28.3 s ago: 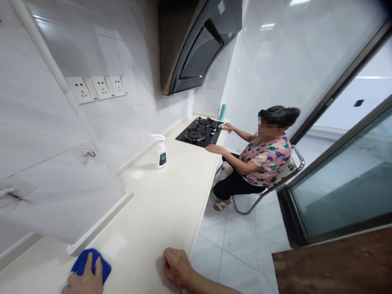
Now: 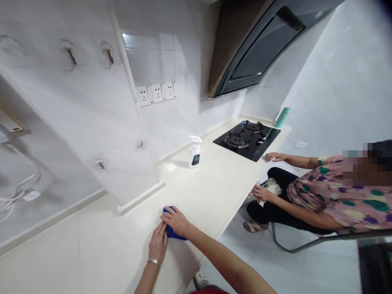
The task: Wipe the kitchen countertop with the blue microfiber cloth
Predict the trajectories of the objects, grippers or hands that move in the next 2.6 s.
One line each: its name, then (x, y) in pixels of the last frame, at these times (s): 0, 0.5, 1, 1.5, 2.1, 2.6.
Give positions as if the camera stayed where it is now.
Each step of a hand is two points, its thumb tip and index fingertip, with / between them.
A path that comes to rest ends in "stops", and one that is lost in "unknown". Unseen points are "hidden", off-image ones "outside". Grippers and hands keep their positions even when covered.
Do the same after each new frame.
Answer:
left hand: (164, 232)/(166, 223) (168, 229)/(167, 224) (166, 215)/(161, 217) (161, 235)/(163, 230) (161, 219)/(160, 212) (162, 214)/(164, 213)
right hand: (168, 224)/(160, 217) (175, 217)/(173, 215) (193, 199)/(188, 198) (192, 220)/(188, 216) (193, 220)/(189, 208) (193, 219)/(192, 215)

